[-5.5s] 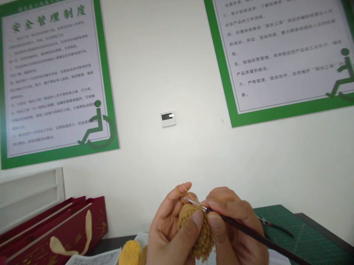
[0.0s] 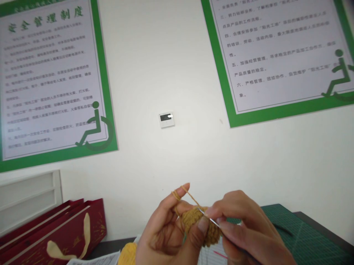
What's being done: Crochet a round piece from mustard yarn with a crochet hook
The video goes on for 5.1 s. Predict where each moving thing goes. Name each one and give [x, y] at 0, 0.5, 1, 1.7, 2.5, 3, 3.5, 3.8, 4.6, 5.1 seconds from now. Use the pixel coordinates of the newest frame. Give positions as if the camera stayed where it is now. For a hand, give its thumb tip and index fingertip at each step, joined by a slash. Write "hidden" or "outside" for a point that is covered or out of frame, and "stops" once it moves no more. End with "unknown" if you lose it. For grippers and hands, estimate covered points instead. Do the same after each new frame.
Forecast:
crochet hook with dark maroon handle: [230, 237] [237, 234] [230, 234] [231, 191] [232, 220] [222, 202] [225, 199] [216, 193] [269, 222] [273, 221]
round mustard crochet piece: hidden hidden hidden [201, 231] [192, 236] [192, 240] [195, 245] [198, 238] stops
right hand: [224, 232]/[223, 224] [223, 227]/[220, 225] [214, 224]/[218, 229] [227, 186]/[222, 204] [209, 218]/[210, 216] [223, 203]/[214, 210] [225, 187]/[219, 205] [215, 181]/[215, 211] [230, 209]/[231, 213] [232, 211]/[231, 223]

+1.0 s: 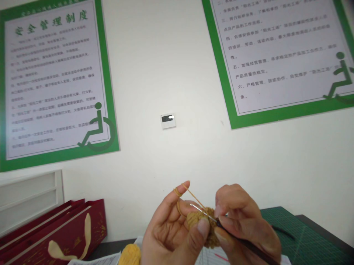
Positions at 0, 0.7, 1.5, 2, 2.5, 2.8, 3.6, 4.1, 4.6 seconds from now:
crochet hook with dark maroon handle: [232, 234] [233, 192] [235, 221] [225, 202] [227, 200] [218, 194] [272, 222] [275, 222] [276, 221]
round mustard crochet piece: hidden [204, 231] [195, 236] [195, 240] [198, 244] [201, 238] stops
right hand: [217, 224]/[221, 229] [230, 187]/[224, 205] [212, 218]/[212, 216] [225, 204]/[217, 211] [227, 188]/[222, 206] [218, 182]/[217, 212] [232, 209]/[234, 213] [235, 211]/[234, 223] [238, 211]/[236, 223]

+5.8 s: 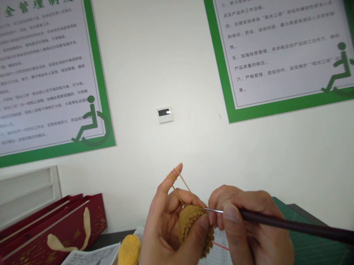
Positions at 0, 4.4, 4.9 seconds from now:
crochet hook with dark maroon handle: [274, 222] hidden [254, 230]
left hand: [211, 212]/[177, 168] [200, 210]/[179, 175] unknown

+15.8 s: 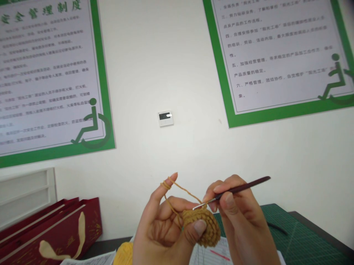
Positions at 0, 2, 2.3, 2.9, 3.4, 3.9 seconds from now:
crochet hook with dark maroon handle: [231, 191] [224, 232] [245, 196] [220, 199] [215, 201] [214, 198]
round mustard crochet piece: [201, 227] hidden hidden [191, 231] [189, 236] [191, 241]
right hand: [226, 191]/[220, 195] [214, 228]/[215, 222] [235, 194]/[225, 203] [213, 194]/[211, 203] [213, 201]/[206, 207] [218, 191]/[208, 203]

